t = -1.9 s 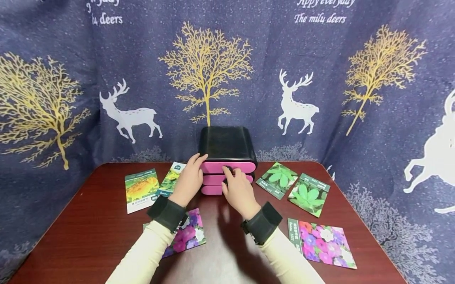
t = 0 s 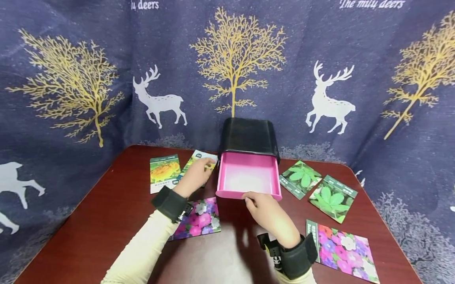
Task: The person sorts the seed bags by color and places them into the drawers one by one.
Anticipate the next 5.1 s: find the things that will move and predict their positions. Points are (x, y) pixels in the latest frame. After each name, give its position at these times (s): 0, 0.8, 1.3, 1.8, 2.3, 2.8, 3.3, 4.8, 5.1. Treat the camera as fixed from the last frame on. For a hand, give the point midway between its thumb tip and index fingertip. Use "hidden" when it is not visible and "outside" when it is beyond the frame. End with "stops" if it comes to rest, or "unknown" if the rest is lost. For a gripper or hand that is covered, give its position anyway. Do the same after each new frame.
pink drawer with black knob: (249, 177) (249, 175) (251, 176) (251, 177) (259, 178) (263, 179) (254, 186) (251, 181) (251, 182)
pink and purple flower seed bag: (195, 221) (195, 221) (192, 213) (205, 177) (224, 178) (236, 180) (244, 172) (253, 173) (253, 173)
left hand: (210, 165) (197, 211) (190, 207) (193, 170) (215, 158) (226, 173) (231, 161) (242, 185) (242, 179)
right hand: (243, 201) (242, 200) (243, 201) (243, 201) (244, 202) (253, 208) (243, 203) stops

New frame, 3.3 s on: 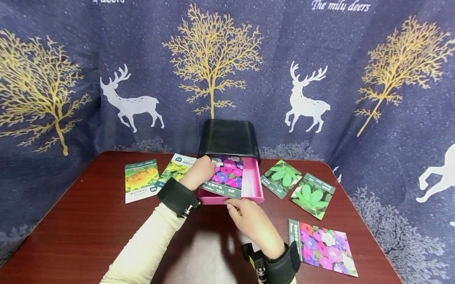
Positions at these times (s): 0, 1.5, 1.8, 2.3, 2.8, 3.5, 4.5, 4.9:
pink and purple flower seed bag: (224, 175) (233, 175) (233, 176) (222, 173) stops
pink and purple flower seed bag: (322, 247) (322, 247) (322, 247) (322, 247) (322, 247) (322, 247) (309, 254) (306, 250)
left hand: (211, 164) (223, 189) (223, 183) (220, 195) (231, 208) stops
right hand: (224, 207) (224, 205) (224, 206) (225, 206) (245, 221) (307, 233) (306, 243) (305, 237)

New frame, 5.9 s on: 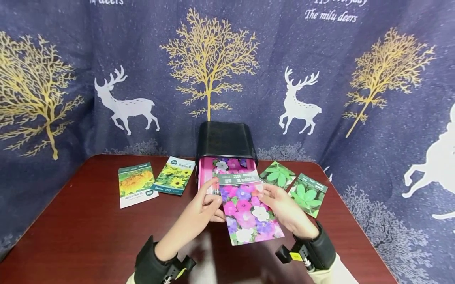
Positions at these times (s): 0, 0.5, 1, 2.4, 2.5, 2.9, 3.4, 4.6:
pink drawer with black knob: (212, 177) (212, 177) (212, 177) (212, 177) (212, 177) (231, 188) (230, 186) (228, 170)
pink and purple flower seed bag: (248, 208) (234, 190) (233, 181) stops
left hand: (220, 190) (219, 190) (217, 178) (210, 160) (204, 156) stops
right hand: (256, 190) (247, 178) (242, 181) (236, 182) (234, 192) (226, 209) (225, 209) (224, 176)

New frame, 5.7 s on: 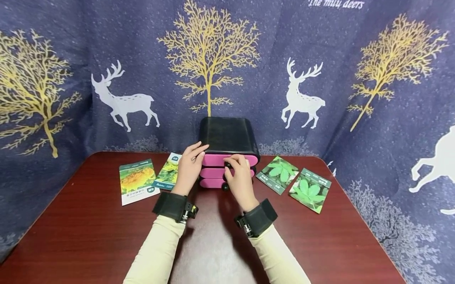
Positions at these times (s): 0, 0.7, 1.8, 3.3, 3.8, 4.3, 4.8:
pink drawer with black knob: (221, 174) (227, 173) (227, 183) (229, 188) stops
yellow daisy seed bag with white top: (169, 172) (169, 172) (169, 172) (180, 171) (179, 171) (184, 173) (170, 175)
left hand: (205, 149) (205, 148) (204, 148) (170, 165) (171, 175) (171, 174) (161, 179)
right hand: (225, 164) (223, 176) (223, 197) (225, 210) stops

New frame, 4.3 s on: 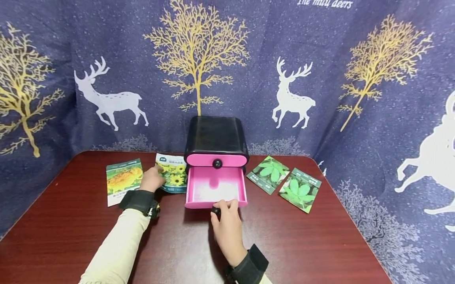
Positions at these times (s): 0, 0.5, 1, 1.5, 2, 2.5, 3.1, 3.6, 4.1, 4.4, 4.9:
yellow daisy seed bag with white top: (172, 174) (156, 175) (145, 194) (152, 206) (188, 201) (204, 192) (208, 184) (208, 181) (210, 182) (209, 182) (215, 184)
left hand: (160, 175) (149, 179) (135, 196) (142, 205) (178, 202) (195, 196) (193, 188) (196, 184) (202, 188) (205, 193) (179, 173)
right hand: (212, 211) (212, 211) (212, 211) (212, 209) (206, 204) (216, 197) (222, 185) (223, 188) (218, 199) stops

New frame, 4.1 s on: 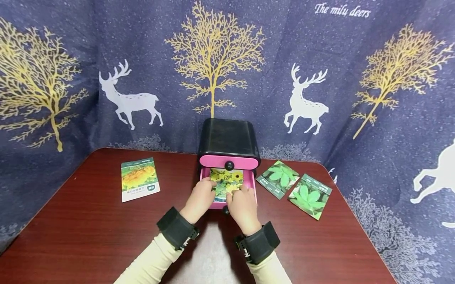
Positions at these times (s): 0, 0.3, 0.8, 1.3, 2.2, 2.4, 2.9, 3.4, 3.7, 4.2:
orange-yellow flower seed bag with green top: (140, 178) (140, 178) (140, 178) (140, 178) (144, 177) (143, 179) (149, 181) (169, 188) (189, 198) (218, 191)
left hand: (214, 189) (217, 193) (193, 173) (140, 176) (130, 181) (131, 183) (138, 179) (153, 188) (173, 194) (207, 189)
right hand: (230, 200) (229, 198) (232, 199) (224, 209) (224, 209) (225, 210) (225, 208) stops

